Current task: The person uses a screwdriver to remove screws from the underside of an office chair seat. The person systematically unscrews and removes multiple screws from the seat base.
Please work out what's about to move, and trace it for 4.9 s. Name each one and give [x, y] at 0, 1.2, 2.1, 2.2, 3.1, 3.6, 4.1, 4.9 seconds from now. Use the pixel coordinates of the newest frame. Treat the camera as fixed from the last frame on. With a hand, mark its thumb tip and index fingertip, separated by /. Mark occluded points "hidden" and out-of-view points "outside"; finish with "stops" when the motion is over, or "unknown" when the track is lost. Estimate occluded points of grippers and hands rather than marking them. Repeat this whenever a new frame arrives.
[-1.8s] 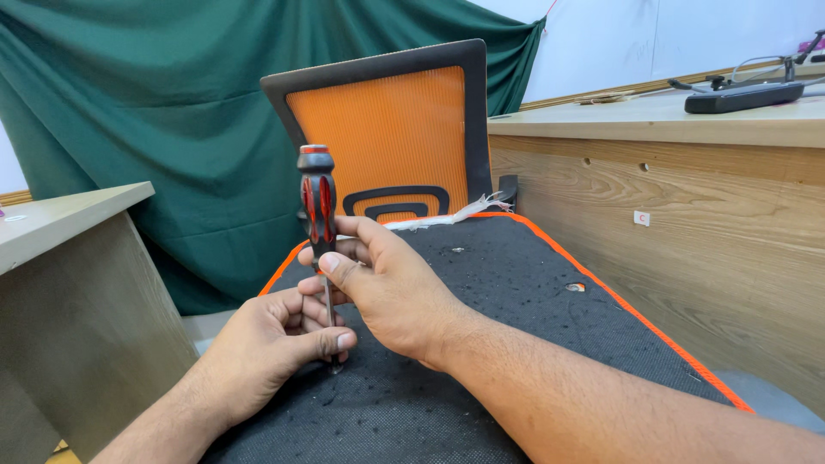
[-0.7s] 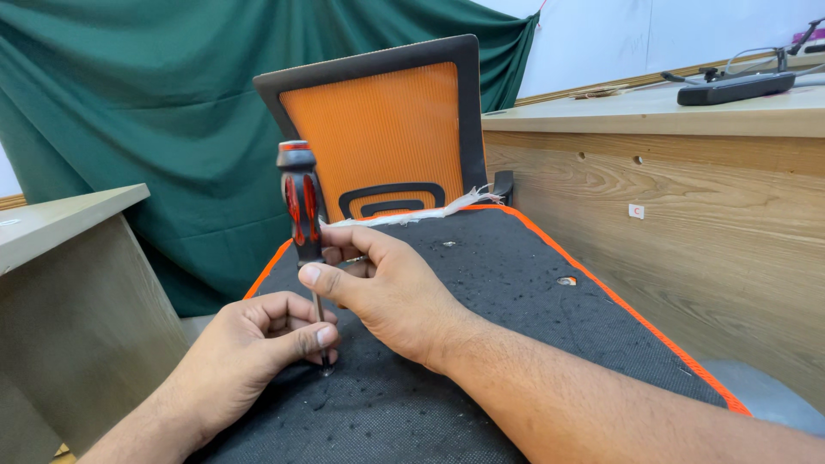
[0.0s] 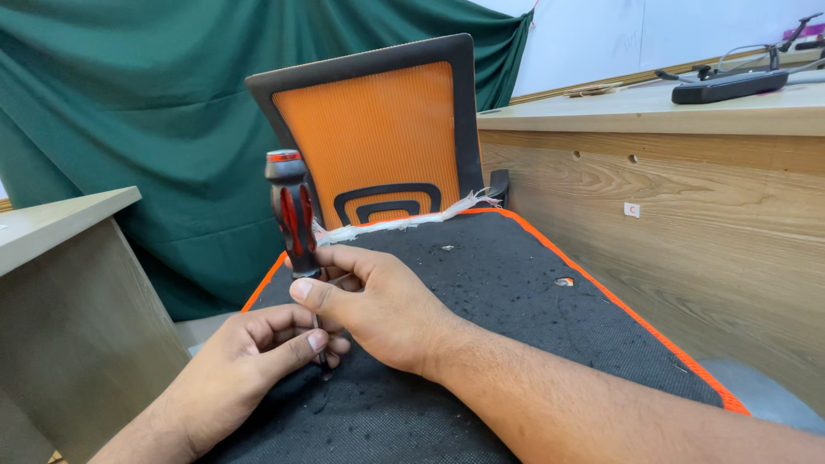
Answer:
red and black screwdriver: [302, 255] [321, 255] [317, 249] [313, 250] [302, 252] [305, 251] [323, 252] [313, 253]
left hand: [320, 338]/[331, 340] [328, 338]/[336, 341] [338, 338]/[320, 351] [342, 340]/[319, 351] [327, 345]/[323, 344] [334, 339]/[320, 345] [334, 343]/[333, 339] [334, 348]/[323, 347]
right hand: [299, 290]/[292, 285] [301, 283]/[302, 263] [306, 262]/[310, 242] [303, 267]/[312, 240] [300, 271]/[292, 245] [305, 272]/[308, 239] [300, 272]/[304, 248] [304, 272]/[297, 260]

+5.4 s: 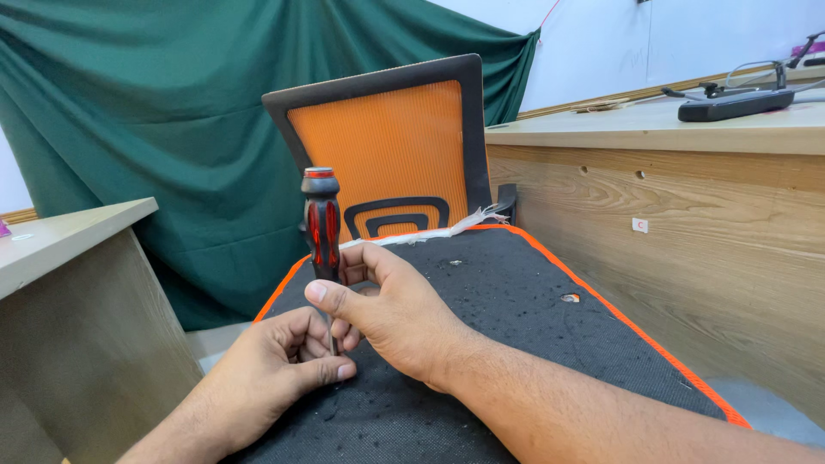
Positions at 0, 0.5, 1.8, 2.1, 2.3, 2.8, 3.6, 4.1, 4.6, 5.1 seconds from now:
left hand: [354, 367]/[332, 361] [341, 352]/[352, 345] [340, 350]/[346, 353] [336, 350]/[350, 350] [339, 350]/[342, 351] [345, 350]/[341, 353] [343, 349]/[345, 347] [346, 353]/[336, 354] [342, 346]/[352, 346] [343, 349]/[343, 353]
right hand: [316, 286]/[325, 271] [326, 284]/[319, 277] [320, 290]/[326, 264] [330, 274]/[314, 271] [320, 287]/[317, 269] [319, 291]/[317, 262] [328, 279]/[320, 280] [332, 275]/[317, 286] [338, 273]/[319, 277] [333, 274]/[321, 273]

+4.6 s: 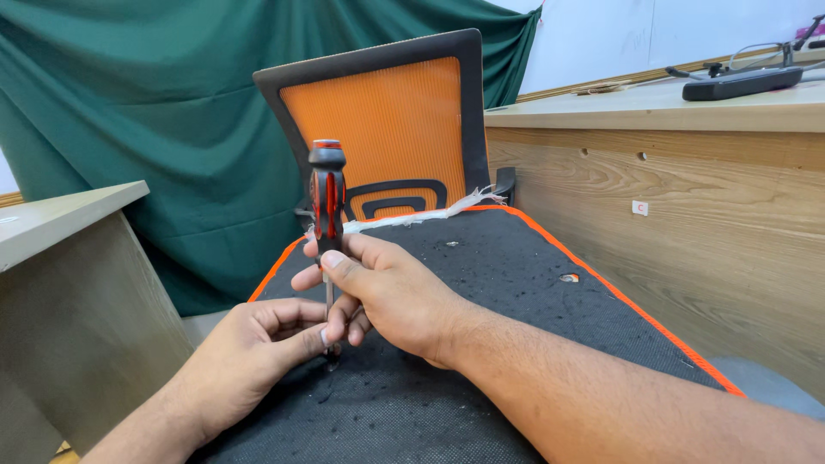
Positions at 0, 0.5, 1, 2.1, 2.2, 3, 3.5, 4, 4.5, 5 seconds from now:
left hand: [334, 329]/[345, 329] [336, 332]/[336, 336] [345, 336]/[328, 344] [337, 333]/[339, 337] [334, 330]/[342, 338] [344, 337]/[338, 343] [336, 332]/[345, 335] [331, 338]/[347, 325] [338, 336]/[345, 328] [339, 333]/[339, 336]
right hand: [329, 253]/[310, 258] [323, 254]/[311, 254] [323, 255]/[324, 254] [306, 262]/[297, 248] [303, 265]/[300, 248] [312, 254]/[328, 232] [318, 251]/[312, 242] [318, 259]/[304, 264] [327, 251]/[304, 257] [326, 254]/[321, 256]

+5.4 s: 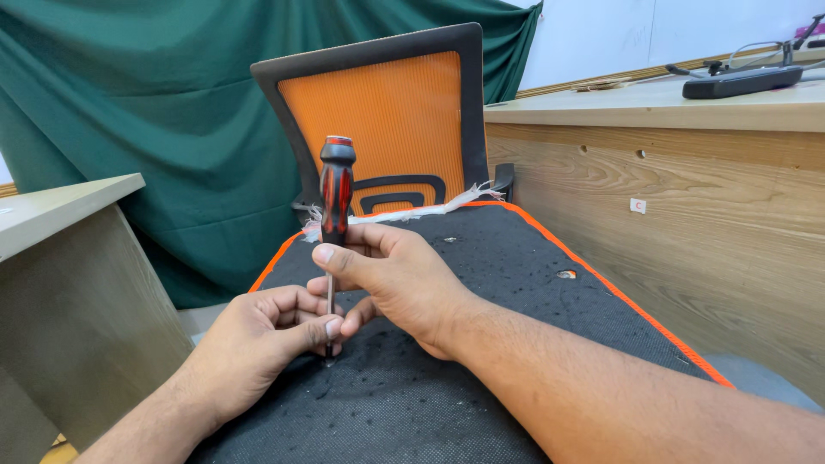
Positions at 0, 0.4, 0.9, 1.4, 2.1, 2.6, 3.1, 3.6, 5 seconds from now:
red and black screwdriver: [334, 235] [324, 233] [314, 233] [320, 233] [336, 234] [340, 234] [310, 238] [451, 186] [489, 231]
orange seat cushion with black underside: [465, 335] [465, 335] [465, 335] [465, 335] [465, 335] [465, 335] [465, 335] [428, 336] [391, 330]
left hand: [334, 322]/[336, 327] [330, 323]/[336, 328] [333, 324]/[334, 331] [338, 328]/[349, 311] [336, 332]/[339, 335] [347, 355]/[332, 352] [342, 357]/[334, 359] [349, 354]/[338, 350] [395, 310]/[392, 308]
right hand: [325, 249]/[320, 248] [320, 247]/[307, 252] [312, 246]/[308, 258] [323, 247]/[302, 252] [304, 209]/[306, 221] [307, 184]/[333, 219] [260, 208]/[287, 256] [438, 134]/[444, 167] [477, 195]/[470, 231]

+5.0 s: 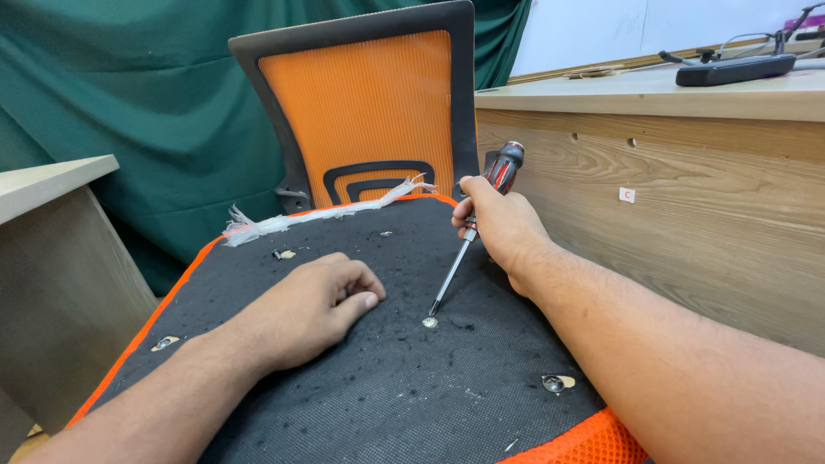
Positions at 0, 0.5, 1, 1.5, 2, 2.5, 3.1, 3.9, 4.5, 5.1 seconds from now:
red and black screwdriver: [478, 219] [470, 222] [452, 229] [471, 226] [444, 244] [395, 279] [419, 252] [426, 246] [403, 245] [383, 251]
orange seat cushion with black underside: [374, 322] [373, 322] [371, 322] [397, 312] [401, 305] [400, 301] [406, 289] [406, 286] [404, 273] [405, 273]
left hand: [378, 302]/[375, 299] [248, 297]/[260, 293] [217, 305]/[220, 311] [249, 294]/[252, 298] [262, 302]/[263, 300] [232, 330]/[243, 329] [263, 295]/[263, 296] [260, 337]/[260, 374] [253, 262]/[268, 287] [244, 255]/[255, 279]
right hand: [467, 181]/[459, 219] [458, 178]/[453, 220] [437, 186]/[432, 238] [449, 193]/[452, 238] [413, 212]/[417, 262] [355, 263]/[363, 303] [382, 222]/[381, 250] [395, 212]/[391, 246] [366, 208]/[368, 246] [349, 218]/[354, 259]

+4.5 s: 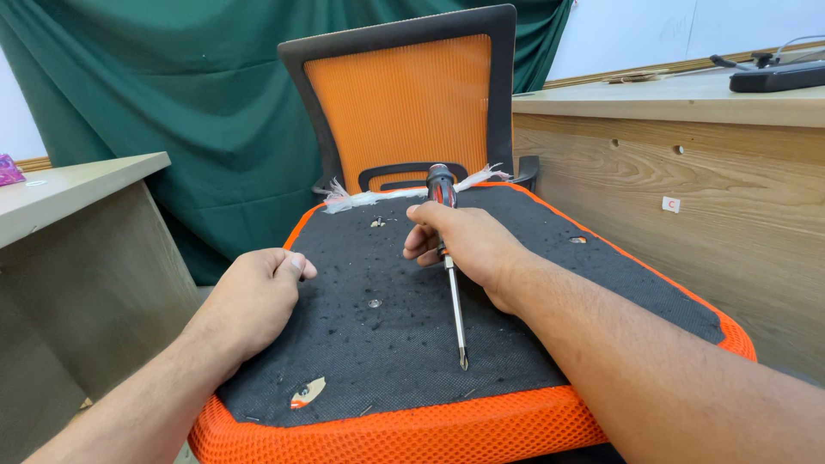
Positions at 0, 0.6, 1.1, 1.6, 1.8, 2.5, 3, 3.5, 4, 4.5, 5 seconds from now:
red and black screwdriver: [447, 247] [428, 253] [438, 243] [437, 231] [434, 229] [426, 245] [425, 247] [426, 248] [422, 234] [313, 200] [300, 197]
left hand: [299, 259]/[311, 284] [291, 252]/[300, 276] [323, 250]/[329, 262] [354, 290]/[352, 283] [356, 297]/[356, 296] [340, 310]/[342, 301] [320, 321]/[325, 315] [307, 315]/[307, 315] [293, 345]/[292, 339] [287, 325]/[286, 317] [287, 323]/[286, 322]
right hand: [413, 209]/[412, 247] [396, 219]/[398, 260] [408, 205]/[408, 242] [410, 187]/[412, 220] [411, 181]/[409, 216] [406, 199]/[403, 232] [405, 204]/[404, 235] [407, 207]/[404, 238] [403, 180]/[402, 216] [266, 147]/[284, 187] [244, 161]/[272, 178]

